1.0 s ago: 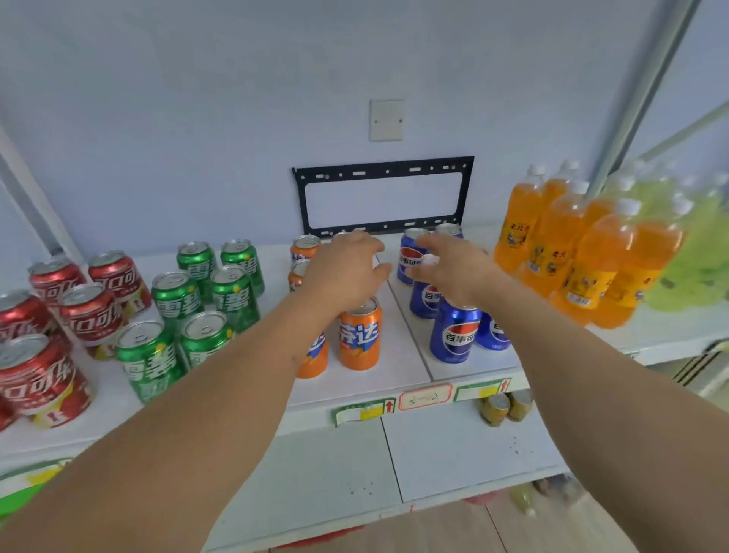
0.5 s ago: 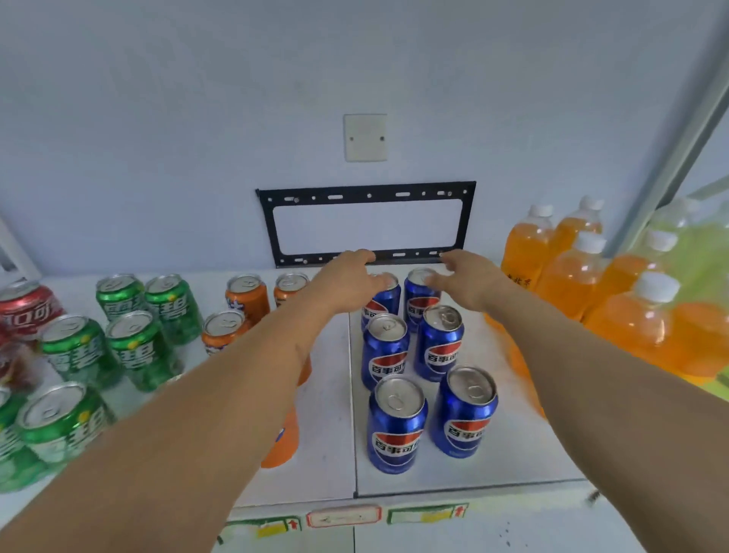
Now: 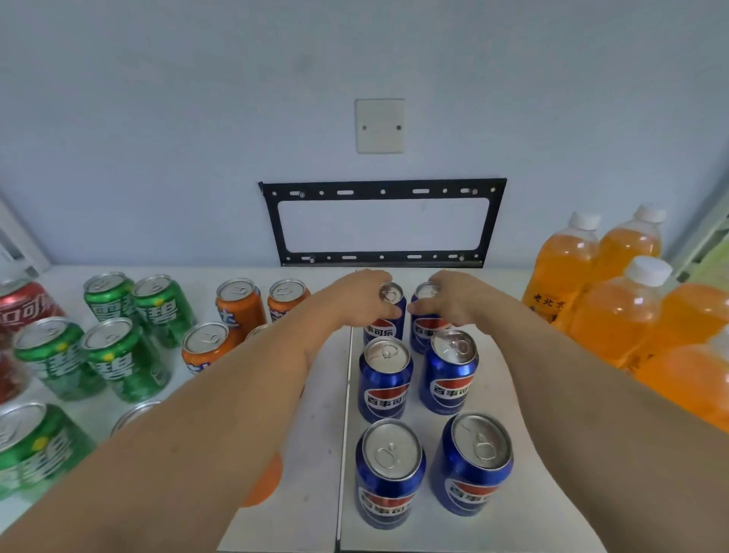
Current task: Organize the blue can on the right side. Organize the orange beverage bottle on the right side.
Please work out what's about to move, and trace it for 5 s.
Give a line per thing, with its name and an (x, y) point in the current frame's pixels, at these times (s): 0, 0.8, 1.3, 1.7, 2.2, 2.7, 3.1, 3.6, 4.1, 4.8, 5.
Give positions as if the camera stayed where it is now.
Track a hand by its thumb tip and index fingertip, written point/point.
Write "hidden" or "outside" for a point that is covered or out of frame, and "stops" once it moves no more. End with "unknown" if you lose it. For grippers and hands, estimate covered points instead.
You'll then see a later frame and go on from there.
blue Pepsi can: (449, 372) (449, 372) (451, 375) (464, 382) stops
blue Pepsi can: (388, 473) (388, 473) (388, 473) (390, 461) (393, 431) (407, 461) stops
orange soda bottle: (560, 274) (560, 274) (560, 274) (560, 274) (560, 274) (560, 274) (560, 274) (560, 274) (561, 264) (575, 266) (576, 269)
orange soda bottle: (624, 253) (624, 253) (624, 253) (624, 253) (624, 253) (624, 253) (624, 253) (624, 253) (629, 272) (642, 277) (644, 284)
left hand: (401, 311)/(391, 278) (423, 351)/(397, 322) (414, 359)/(385, 313) (427, 474)/(400, 413) (418, 463)/(397, 407) (489, 428)/(479, 379) (632, 265)/(607, 232) (632, 208)/(588, 178) (599, 225)/(579, 218) (609, 227)/(584, 216) (646, 214)/(596, 185)
right hand: (404, 304)/(430, 287) (431, 361)/(445, 323) (438, 357)/(471, 329) (423, 503)/(471, 424) (421, 514)/(473, 448) (524, 452)/(548, 383) (708, 236)/(694, 210) (655, 212)/(656, 189) (636, 219)/(639, 217) (650, 230)/(652, 217) (690, 203)/(686, 194)

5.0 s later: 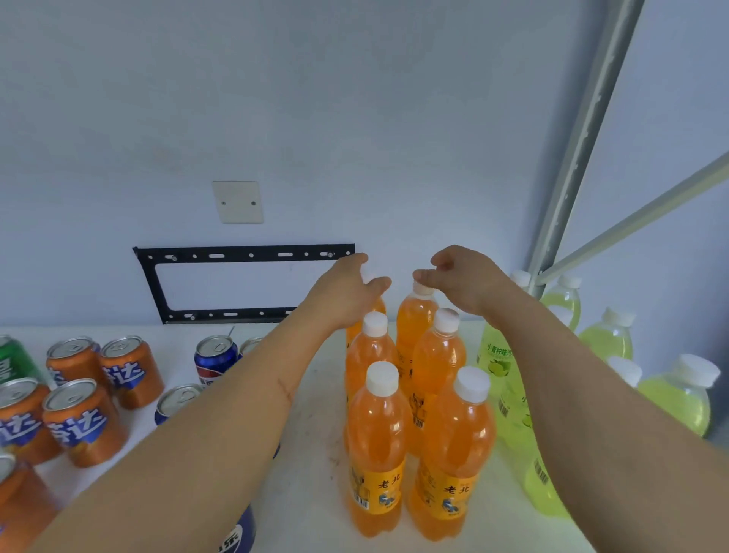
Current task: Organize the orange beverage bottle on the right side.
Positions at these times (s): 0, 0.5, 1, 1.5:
orange soda bottle: (377, 450) (377, 450) (381, 449) (379, 433)
orange soda bottle: (451, 455) (451, 455) (451, 452) (452, 437)
left hand: (387, 277)/(368, 253) (393, 322)/(387, 306) (395, 382)/(385, 360) (401, 492)/(371, 427)
right hand: (414, 268)/(430, 260) (427, 326)/(433, 322) (443, 410)/(451, 383) (403, 514)/(443, 462)

